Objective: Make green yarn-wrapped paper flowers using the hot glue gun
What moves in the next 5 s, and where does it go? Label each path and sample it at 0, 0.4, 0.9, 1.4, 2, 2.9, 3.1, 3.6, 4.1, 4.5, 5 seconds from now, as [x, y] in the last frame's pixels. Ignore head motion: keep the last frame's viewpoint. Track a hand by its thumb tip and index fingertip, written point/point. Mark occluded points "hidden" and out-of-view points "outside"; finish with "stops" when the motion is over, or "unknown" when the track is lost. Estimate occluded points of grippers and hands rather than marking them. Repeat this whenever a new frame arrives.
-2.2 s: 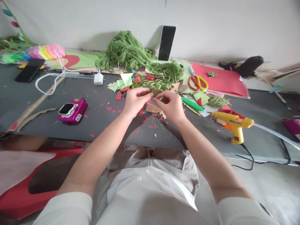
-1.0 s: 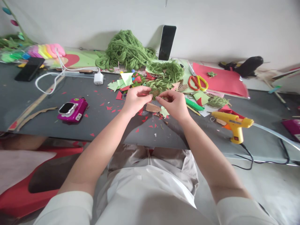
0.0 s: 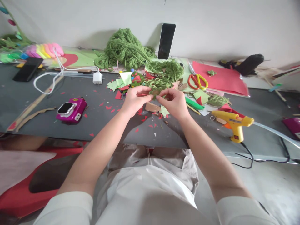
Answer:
left hand: [153, 97]/[152, 90] [152, 96]/[151, 89] [157, 94]/[154, 92] [153, 94]/[151, 96] [152, 97]/[150, 100] [154, 100]/[152, 101] [154, 99]/[153, 100] [157, 101]/[154, 102] [158, 99]/[156, 99] [156, 98]/[152, 100] [154, 98]/[153, 100]
right hand: [157, 98]/[160, 100] [157, 98]/[160, 99] [158, 94]/[160, 95] [153, 97]/[155, 99] [159, 97]/[160, 97] [158, 100]/[161, 98] [158, 100]/[161, 100] [158, 99]/[165, 105] [157, 98]/[162, 104] [156, 98]/[161, 103] [158, 102]/[160, 97]

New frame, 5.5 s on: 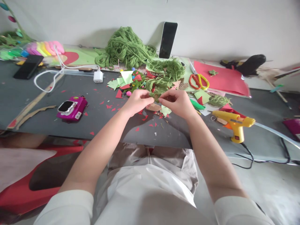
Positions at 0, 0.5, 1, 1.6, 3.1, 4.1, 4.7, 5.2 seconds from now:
left hand: [154, 101]/[152, 103] [156, 103]/[154, 104] [158, 103]/[156, 102] [157, 102]/[154, 103] [155, 96]/[152, 98] [155, 100]/[154, 103] [160, 101]/[156, 102] [159, 96]/[155, 100]
right hand: [159, 101]/[160, 102] [160, 101]/[166, 99] [160, 100]/[162, 96] [159, 100]/[161, 96] [153, 101]/[159, 100] [162, 96]/[164, 97] stops

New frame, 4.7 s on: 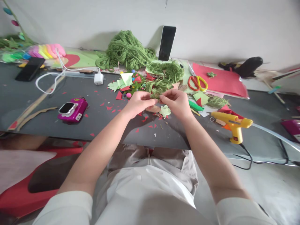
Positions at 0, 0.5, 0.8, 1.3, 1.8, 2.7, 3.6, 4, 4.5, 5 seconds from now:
left hand: [159, 102]/[156, 103] [158, 98]/[154, 101] [155, 97]/[152, 101] [156, 99]/[153, 103] [158, 99]/[156, 100] [154, 98]/[153, 100] [157, 101]/[152, 103] [154, 100]/[148, 104] [153, 102]/[149, 104] [156, 103]/[154, 102]

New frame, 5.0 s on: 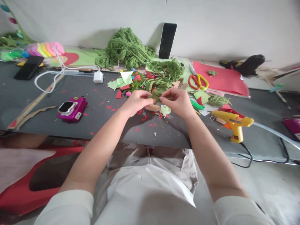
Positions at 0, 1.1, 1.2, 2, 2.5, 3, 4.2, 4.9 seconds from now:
left hand: [156, 102]/[154, 101] [156, 96]/[152, 99] [155, 96]/[151, 99] [156, 100]/[154, 100] [155, 98]/[147, 102] [155, 99]/[154, 98] stops

